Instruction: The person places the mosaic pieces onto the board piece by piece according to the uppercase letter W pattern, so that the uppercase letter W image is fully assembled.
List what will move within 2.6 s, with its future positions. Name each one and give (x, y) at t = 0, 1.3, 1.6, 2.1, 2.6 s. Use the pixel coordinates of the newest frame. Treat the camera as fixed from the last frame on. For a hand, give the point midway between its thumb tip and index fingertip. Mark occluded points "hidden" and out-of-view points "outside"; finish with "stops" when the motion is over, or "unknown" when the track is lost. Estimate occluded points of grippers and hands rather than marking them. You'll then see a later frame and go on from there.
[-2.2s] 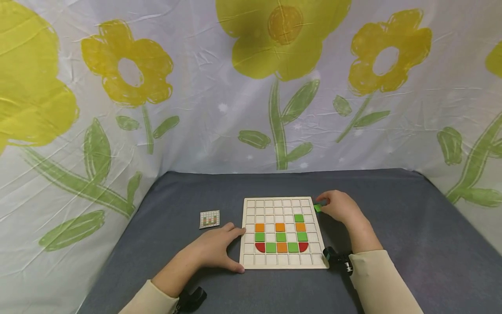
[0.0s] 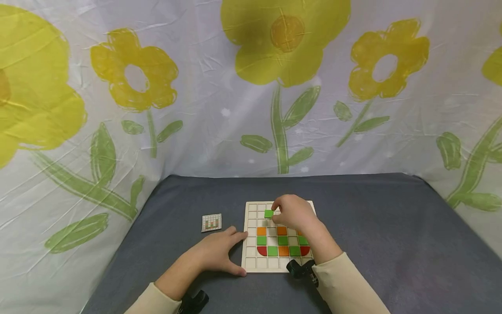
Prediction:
green square mosaic tile: (268, 214) (262, 222) stops
right hand: (266, 214) (266, 214) (288, 206) (263, 223) (264, 220)

